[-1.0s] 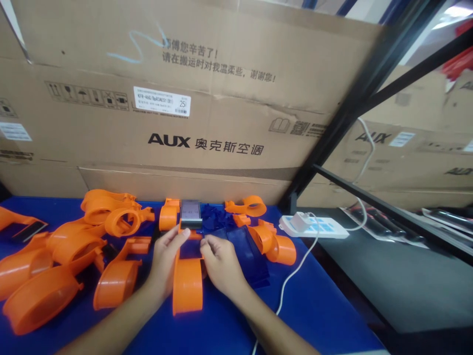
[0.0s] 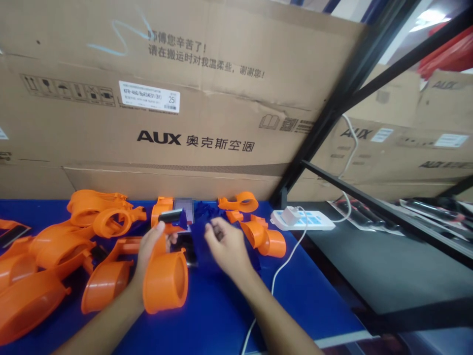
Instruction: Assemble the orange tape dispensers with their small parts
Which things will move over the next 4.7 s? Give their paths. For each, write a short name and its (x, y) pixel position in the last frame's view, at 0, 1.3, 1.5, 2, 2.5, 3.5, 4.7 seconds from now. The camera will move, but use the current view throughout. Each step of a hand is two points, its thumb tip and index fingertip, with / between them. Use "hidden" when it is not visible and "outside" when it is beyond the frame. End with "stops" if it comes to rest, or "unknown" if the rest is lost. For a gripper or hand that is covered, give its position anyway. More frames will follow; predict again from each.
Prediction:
orange tape dispenser: hidden (187, 288) (187, 291) (175, 285) (186, 283) (173, 287) (171, 275)
black roller: hidden (186, 228) (185, 232) (182, 227) (184, 230) (182, 230) (191, 239)
right hand: (208, 226)/(211, 236) (198, 241)/(195, 218) (197, 244)/(192, 220) (195, 242)/(192, 217) (199, 243)/(193, 224) (224, 209)/(224, 202) (196, 242)/(194, 238)

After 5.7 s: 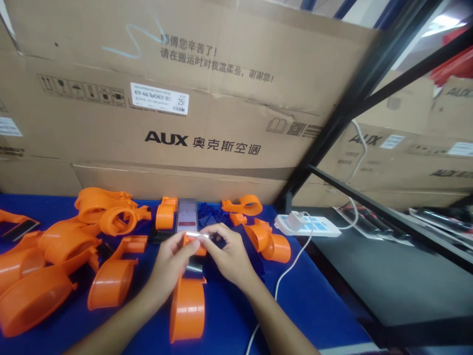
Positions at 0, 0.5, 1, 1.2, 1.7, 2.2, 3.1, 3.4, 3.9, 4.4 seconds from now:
orange tape dispenser: (187, 298) (183, 293) (168, 272) (162, 264) (173, 255) (195, 236) (206, 238) (195, 242) (124, 210) (137, 220)
orange tape dispenser: (120, 220) (120, 220) (120, 220) (120, 220) (120, 220) (120, 220) (121, 216) (112, 212) (82, 195) (107, 203)
right hand: (202, 235)/(201, 233) (206, 231)/(207, 234) (210, 238)/(208, 244) (193, 260)/(193, 263) (194, 259)/(187, 245) (210, 236)/(212, 245) (222, 222)/(222, 239) (211, 225)/(212, 242) (127, 206)/(128, 222) (135, 217)/(135, 223)

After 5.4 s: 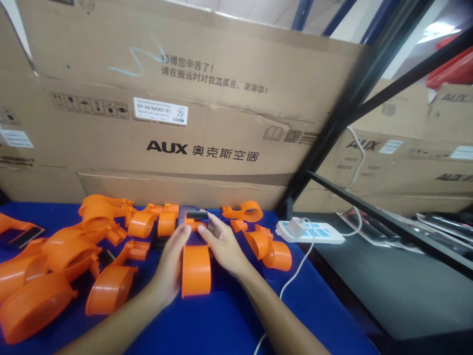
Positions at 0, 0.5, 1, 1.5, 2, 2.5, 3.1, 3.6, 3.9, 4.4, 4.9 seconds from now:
orange tape dispenser: (196, 263) (187, 277) (184, 284) (182, 283) (185, 286) (182, 285) (176, 290) (171, 295) (168, 297) (178, 297) (192, 293)
blue plastic flap: hidden (189, 250) (187, 253) (186, 252) (187, 254) (187, 254) (187, 256) (220, 243) hidden hidden hidden
black roller: (197, 214) (189, 224) (187, 229) (185, 228) (185, 231) (185, 230) (181, 229) (180, 231) (180, 233) (185, 233) (188, 242)
left hand: (189, 224)/(195, 220) (184, 231)/(186, 230) (183, 233)/(184, 233) (180, 233)/(181, 235) (186, 233)/(186, 235) (187, 233)/(186, 230) (177, 230)/(185, 235) unknown
right hand: (199, 225)/(198, 210) (197, 237)/(199, 245) (195, 243)/(200, 255) (191, 243)/(198, 256) (198, 246)/(204, 259) (198, 245)/(202, 260) (195, 244)/(201, 259) (231, 224)/(230, 214) (241, 231)/(236, 222) (220, 234)/(216, 221) (204, 252)/(199, 231)

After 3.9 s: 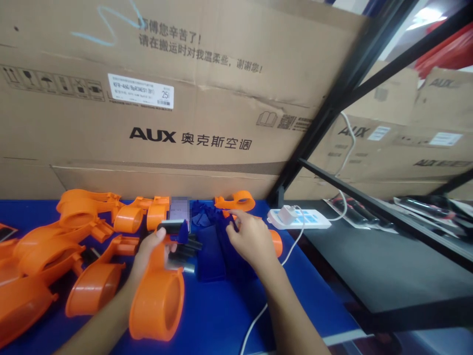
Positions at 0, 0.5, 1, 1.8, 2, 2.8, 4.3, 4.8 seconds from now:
orange tape dispenser: (157, 295) (169, 293) (184, 289) (172, 295) (167, 295) (166, 295) (182, 300) (171, 277)
black roller: (171, 227) (176, 227) (179, 235) (174, 227) (175, 226) (174, 227) (178, 234) hidden
left hand: (167, 228)/(173, 236) (174, 230)/(175, 236) (182, 238)/(183, 236) (177, 229)/(172, 256) (175, 228)/(165, 256) unknown
right hand: (234, 221)/(229, 212) (212, 226)/(208, 213) (196, 245)/(191, 224) (189, 246)/(186, 221) (191, 244)/(186, 220) (190, 245)/(187, 222) (193, 246)/(187, 228) (195, 240)/(188, 224)

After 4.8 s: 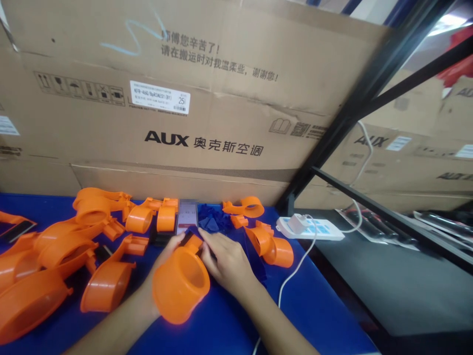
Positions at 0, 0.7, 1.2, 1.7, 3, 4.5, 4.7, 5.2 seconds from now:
orange tape dispenser: (181, 281) (183, 289) (193, 304) (197, 307) (189, 306) (179, 288) (179, 289) (183, 299)
black roller: hidden hidden (189, 237) (191, 239) (190, 238) (191, 248) hidden hidden
metal cutter blade: hidden hidden hidden hidden hidden (176, 225) (177, 226) (196, 236)
right hand: (205, 245)/(198, 228) (209, 251)/(198, 232) (203, 252)/(200, 228) (206, 252)/(200, 231) (233, 217)/(234, 205) (201, 243)/(192, 238) (203, 243)/(196, 234) (204, 237)/(204, 237)

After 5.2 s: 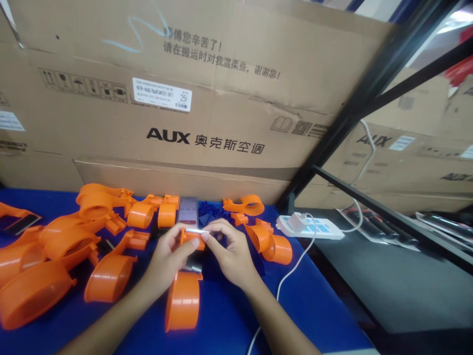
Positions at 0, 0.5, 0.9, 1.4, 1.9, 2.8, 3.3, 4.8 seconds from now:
orange tape dispenser: (183, 291) (161, 273) (159, 269) (162, 268) (180, 268) (196, 270) (136, 294) (91, 306)
orange tape dispenser: (36, 293) (36, 293) (36, 293) (36, 293) (36, 293) (36, 293) (38, 281) (190, 260)
metal cutter blade: (196, 231) (220, 218) (189, 265) hidden hidden hidden hidden hidden
left hand: (198, 238)/(195, 236) (164, 214)/(169, 217) (156, 212)/(159, 221) (160, 213)/(163, 220) (173, 216)/(174, 222) (128, 275)/(137, 248) (73, 271)/(81, 254) (143, 248)/(143, 236)
right hand: (204, 232)/(203, 232) (228, 220)/(228, 224) (191, 265)/(193, 269) (189, 263)/(194, 265) (188, 279)/(184, 234) (194, 259)/(189, 249) (135, 281)/(137, 275) (208, 216)/(208, 209)

